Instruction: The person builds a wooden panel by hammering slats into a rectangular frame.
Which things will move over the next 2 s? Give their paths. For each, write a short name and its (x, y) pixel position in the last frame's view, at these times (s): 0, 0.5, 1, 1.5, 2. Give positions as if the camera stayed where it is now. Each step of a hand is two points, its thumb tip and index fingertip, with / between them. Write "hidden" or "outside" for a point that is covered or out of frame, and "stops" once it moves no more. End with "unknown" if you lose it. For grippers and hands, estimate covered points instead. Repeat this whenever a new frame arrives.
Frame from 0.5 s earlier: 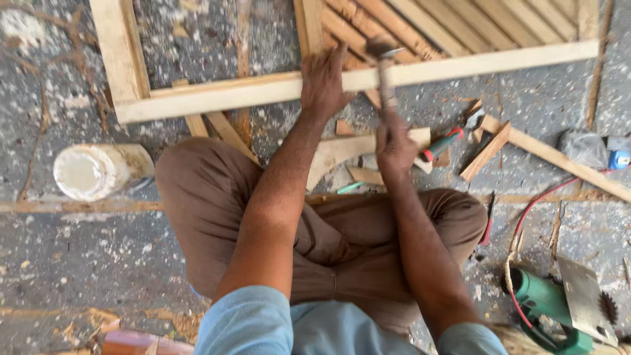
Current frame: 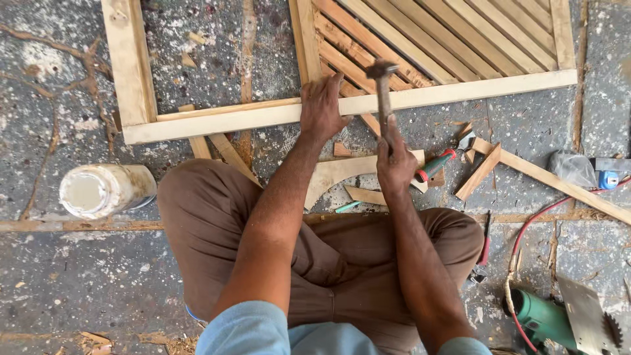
hammer with wooden handle: (385, 113) (405, 139) (396, 192) (376, 190) (387, 194)
left hand: (350, 115)/(338, 69) (351, 121)/(354, 93) (332, 136)/(332, 102) (297, 143)/(286, 116) (304, 120)/(294, 95)
right hand: (382, 139)/(394, 119) (396, 158)/(413, 140) (384, 197)/(415, 174) (366, 194)/(399, 171) (491, 285)/(515, 278)

